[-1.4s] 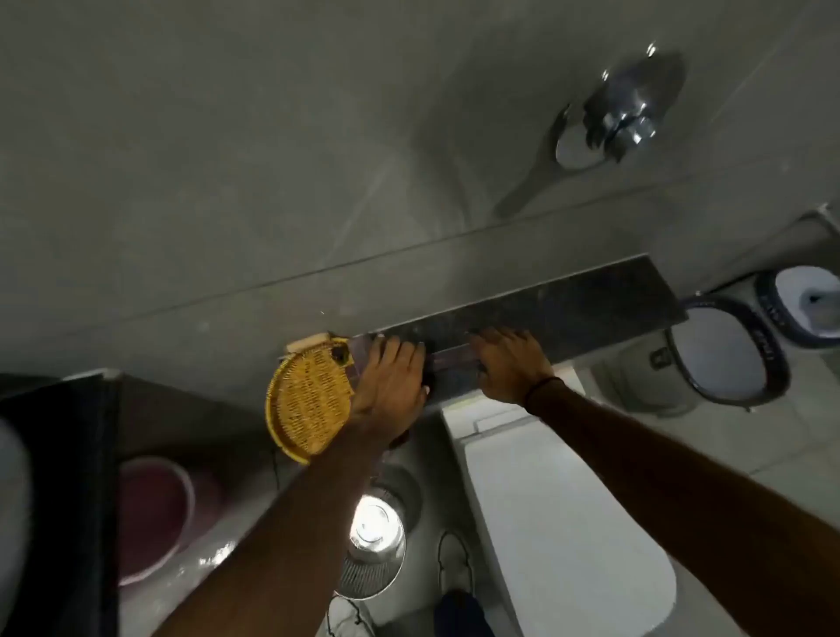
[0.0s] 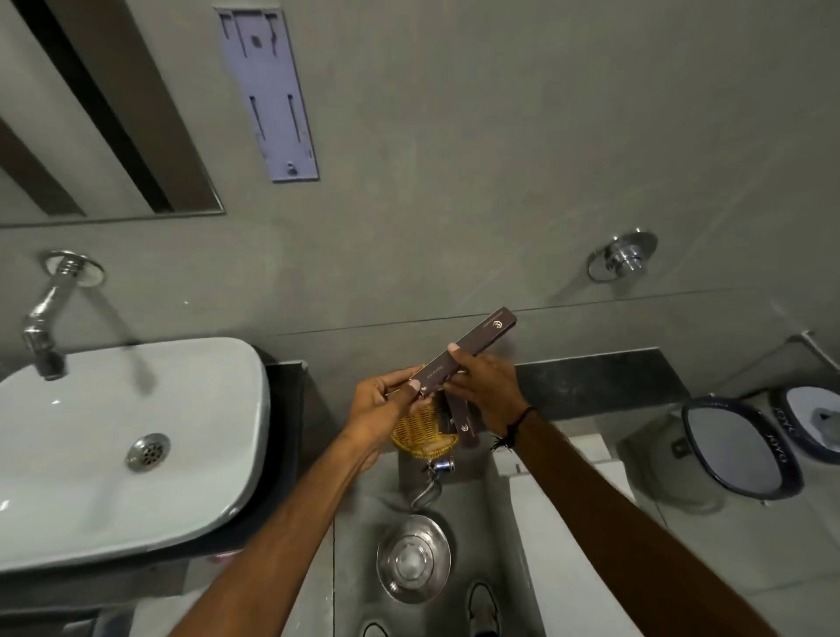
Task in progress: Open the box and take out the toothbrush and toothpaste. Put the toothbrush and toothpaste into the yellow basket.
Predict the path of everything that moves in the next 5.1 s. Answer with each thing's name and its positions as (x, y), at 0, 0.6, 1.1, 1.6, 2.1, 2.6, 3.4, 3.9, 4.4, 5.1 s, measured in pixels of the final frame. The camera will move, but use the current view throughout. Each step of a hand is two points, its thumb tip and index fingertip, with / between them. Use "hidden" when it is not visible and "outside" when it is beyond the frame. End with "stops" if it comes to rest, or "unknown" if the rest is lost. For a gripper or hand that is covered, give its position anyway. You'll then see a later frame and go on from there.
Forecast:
long brown rectangular box: (462, 352) (472, 330) (489, 308) (493, 309) (492, 300) (467, 287) (474, 268) (518, 235) (458, 414) (409, 559)
white toothbrush: hidden hidden hidden hidden hidden hidden hidden (435, 329) (403, 363) (396, 407)
small toothpaste tube with red cap: hidden hidden hidden hidden hidden hidden hidden (427, 362) (389, 390) (374, 427)
left hand: (421, 389)/(422, 373) (423, 375)/(424, 359) (459, 340)/(458, 329) (479, 326)/(464, 307) (456, 324)/(449, 312) (430, 333)/(445, 336) (421, 325)/(443, 327) (404, 342)/(417, 356) (355, 365)/(367, 379) (341, 394)/(352, 414)
right hand: (452, 349)/(452, 355) (459, 329)/(460, 331) (492, 300)/(496, 298) (502, 291)/(504, 297) (495, 284)/(495, 291) (451, 299)/(471, 286) (453, 279)/(475, 265) (508, 235)/(518, 239) (462, 418)/(476, 419) (429, 422)/(434, 388)

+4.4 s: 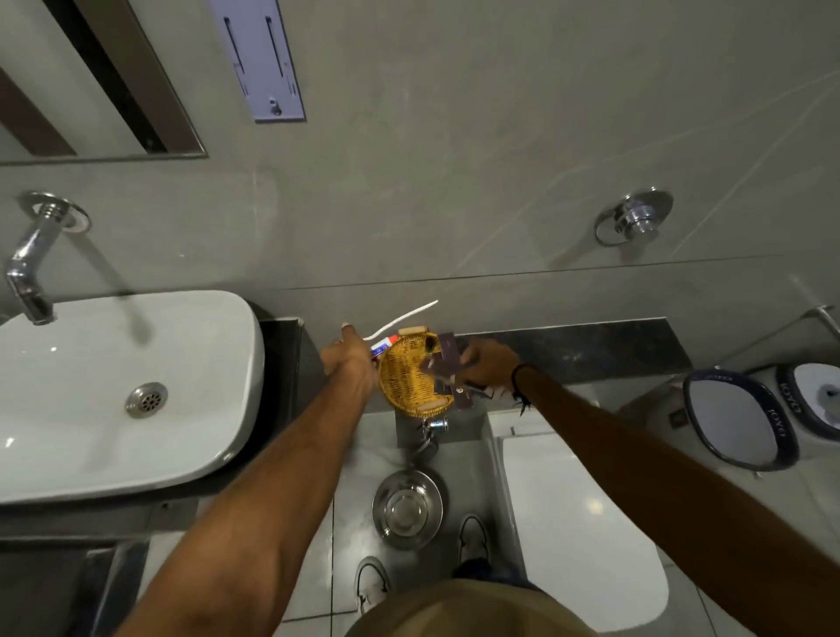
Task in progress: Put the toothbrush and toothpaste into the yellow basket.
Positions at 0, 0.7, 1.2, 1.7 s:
long brown rectangular box: (457, 376) (404, 508) stops
white toothbrush: (398, 320) (389, 364) (419, 352) (422, 352)
small toothpaste tube with red cap: (382, 347) (366, 383) (390, 372) (395, 367)
left hand: (348, 321)/(361, 336) (333, 349)/(345, 369) (359, 338)/(374, 365) (394, 362)/(394, 365)
right hand: (454, 377)/(469, 379) (420, 380)/(427, 346) (437, 365)/(443, 379) (429, 362)/(426, 373)

